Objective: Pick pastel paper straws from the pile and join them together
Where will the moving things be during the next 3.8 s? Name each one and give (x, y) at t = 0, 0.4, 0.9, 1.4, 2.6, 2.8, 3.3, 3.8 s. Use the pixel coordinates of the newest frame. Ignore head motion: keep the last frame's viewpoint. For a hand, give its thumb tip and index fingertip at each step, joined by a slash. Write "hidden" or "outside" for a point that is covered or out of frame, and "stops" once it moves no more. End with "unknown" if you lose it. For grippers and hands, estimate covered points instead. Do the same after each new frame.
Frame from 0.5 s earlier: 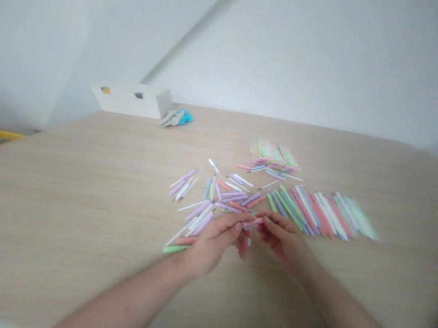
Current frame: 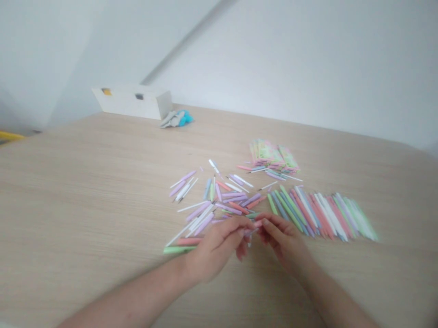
pink tube: (253, 226) (249, 233) (254, 256) (254, 256) (254, 258) (254, 261) (255, 275) (260, 284)
left hand: (247, 230)/(257, 231) (250, 236)/(255, 237) (248, 260)/(247, 261) (246, 261)/(245, 263) (249, 262)/(242, 264) (249, 265)/(241, 266) (252, 280)/(244, 277) (254, 290)/(248, 286)
right hand: (262, 220)/(256, 219) (255, 224)/(249, 227) (236, 215)/(231, 218) (234, 213)/(235, 216) (246, 211)/(246, 213) (246, 212)/(246, 215) (248, 215)/(249, 218) (257, 217)/(253, 220)

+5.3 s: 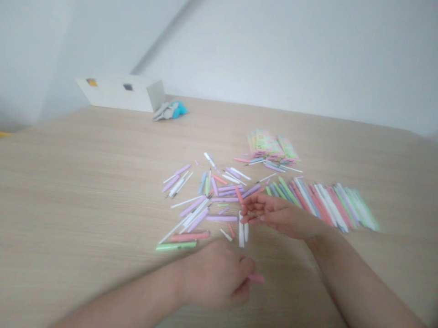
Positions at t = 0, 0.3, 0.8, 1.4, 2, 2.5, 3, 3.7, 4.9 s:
pink tube: (255, 278) (255, 277) (254, 273) (252, 262) (251, 271) (251, 273) (249, 272) (249, 273) (259, 296)
thin coral stick: (231, 230) (231, 230) (231, 230) hidden hidden (242, 213) (243, 214) (244, 211) hidden
left hand: (248, 284)/(244, 282) (248, 283)/(244, 279) (246, 278)/(241, 276) (241, 268)/(244, 271) (240, 276)/(242, 275) (239, 279)/(243, 278) (238, 279)/(244, 275) (237, 277)/(243, 277) (250, 300)/(243, 294)
right hand: (257, 220)/(246, 206) (246, 217)/(242, 206) (235, 226)/(238, 229) (232, 228)/(239, 234) (248, 213)/(251, 224) (244, 215)/(240, 212) (243, 214)/(242, 215) (243, 218)/(242, 221) (264, 200)/(263, 206)

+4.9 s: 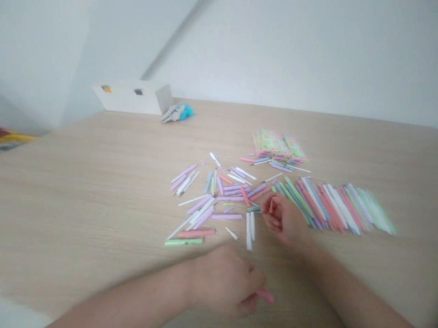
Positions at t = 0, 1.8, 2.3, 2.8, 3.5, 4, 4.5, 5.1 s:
pink tube: (264, 295) (261, 264) (251, 249) (252, 252) (247, 239) (243, 234) (245, 241) (231, 219)
left hand: (255, 298)/(248, 292) (260, 267)/(250, 266) (245, 250)/(249, 247) (247, 251)/(247, 250) (247, 239)/(250, 235) (245, 235)/(249, 233) (245, 242)/(243, 246) (243, 221)/(246, 227)
right hand: (270, 200)/(268, 205) (254, 211)/(254, 209) (253, 221)/(246, 205) (255, 212)/(247, 196) (253, 214)/(250, 217) (255, 220)/(248, 224) (248, 219)/(237, 209) (263, 229)/(259, 214)

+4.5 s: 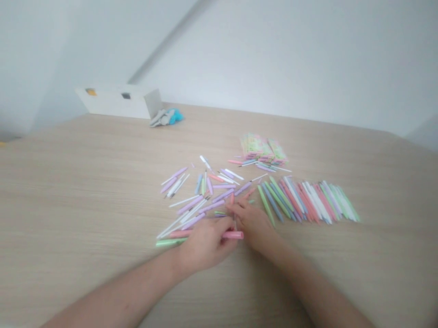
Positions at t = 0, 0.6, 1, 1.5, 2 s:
pink tube: (233, 235) (220, 215) (217, 213) stops
left hand: (233, 236)/(232, 240) (231, 216)/(234, 222) (229, 212)/(233, 210) stops
right hand: (237, 216)/(226, 207) (249, 223)/(245, 209) (243, 210)/(242, 207) (242, 208)/(239, 208) (242, 208)/(238, 209)

